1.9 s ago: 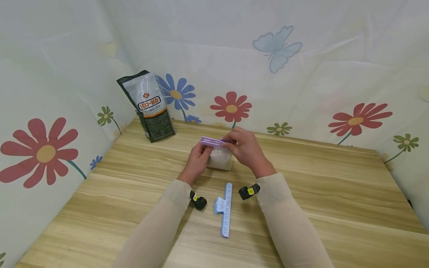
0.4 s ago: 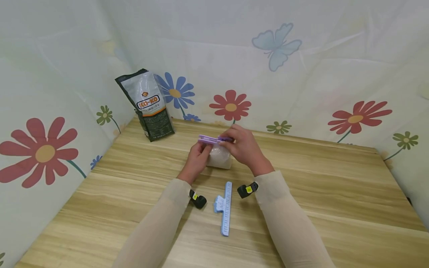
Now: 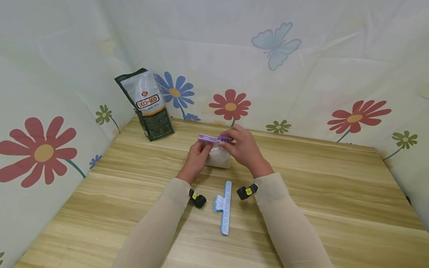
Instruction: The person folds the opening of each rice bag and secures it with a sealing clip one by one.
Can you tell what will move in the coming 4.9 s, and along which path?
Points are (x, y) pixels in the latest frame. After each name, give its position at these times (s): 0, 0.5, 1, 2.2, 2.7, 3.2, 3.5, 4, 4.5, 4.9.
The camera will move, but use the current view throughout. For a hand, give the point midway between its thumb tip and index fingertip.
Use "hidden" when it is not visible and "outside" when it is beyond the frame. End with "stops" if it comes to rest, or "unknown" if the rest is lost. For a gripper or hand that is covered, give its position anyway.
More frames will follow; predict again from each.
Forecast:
small clear rice bag: (219, 156) (219, 157) (219, 157) (219, 154) (220, 154) (223, 153) (224, 153) (226, 151) (227, 150) (229, 148)
purple sealing clip: (217, 140) (221, 139) (228, 136) (228, 137) (229, 137) (235, 133) (237, 131) (240, 130) stops
right hand: (215, 140) (217, 139) (223, 138) (220, 153) (222, 153) (225, 150) (226, 149) (230, 147) (229, 149) (233, 146)

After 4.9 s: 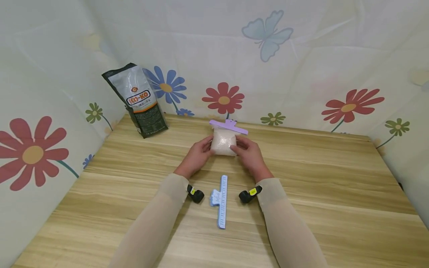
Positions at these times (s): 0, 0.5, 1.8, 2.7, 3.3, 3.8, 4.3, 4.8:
small clear rice bag: (223, 142) (223, 142) (223, 142) (215, 146) (218, 143) stops
purple sealing clip: (229, 127) (228, 128) (228, 128) (212, 128) (220, 128) stops
left hand: (210, 142) (210, 142) (206, 138) (184, 131) (173, 126) (162, 124) (150, 125) (139, 121)
right hand: (228, 141) (228, 141) (229, 139) (215, 130) (208, 126) (199, 124) (188, 124) (179, 121)

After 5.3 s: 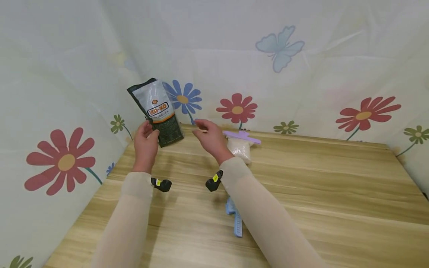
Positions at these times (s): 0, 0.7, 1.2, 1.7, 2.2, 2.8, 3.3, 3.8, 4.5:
green and silver KO-KO rice bag: (158, 112) (158, 112) (161, 114) (163, 116) (164, 117) (173, 124) (177, 131) (176, 133) (185, 136)
left hand: (150, 125) (146, 119) (150, 121) (152, 118) (158, 115) (166, 124) (170, 128) (166, 130) (170, 127)
right hand: (190, 126) (181, 125) (180, 125) (180, 126) (180, 126) (186, 121) (189, 119) (188, 125) (195, 122)

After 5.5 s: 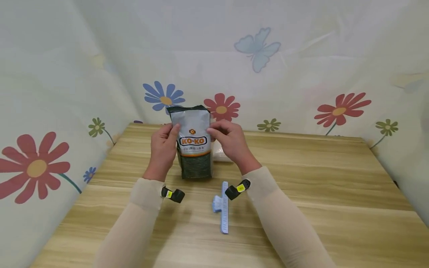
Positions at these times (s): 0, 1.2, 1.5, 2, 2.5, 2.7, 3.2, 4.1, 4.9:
green and silver KO-KO rice bag: (193, 143) (196, 149) (196, 149) (196, 149) (196, 150) stops
left hand: (178, 127) (184, 122) (181, 121) (180, 120) (181, 118) (181, 119) (189, 125) stops

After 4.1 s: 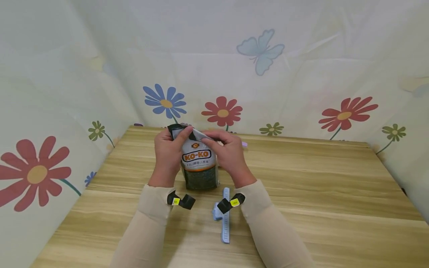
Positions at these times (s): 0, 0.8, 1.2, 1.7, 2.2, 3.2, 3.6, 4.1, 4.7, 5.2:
right hand: (199, 137) (203, 138) (203, 135) (196, 133) (198, 134) (208, 137) (207, 150) (204, 163) (207, 176) (209, 182)

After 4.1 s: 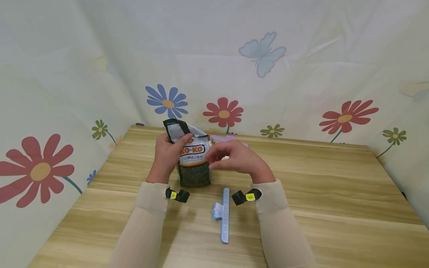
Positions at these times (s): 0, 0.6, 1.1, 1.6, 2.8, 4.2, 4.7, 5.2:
right hand: (205, 163) (207, 176) (209, 182) (207, 187) (207, 198) (211, 206) (213, 205) (210, 202)

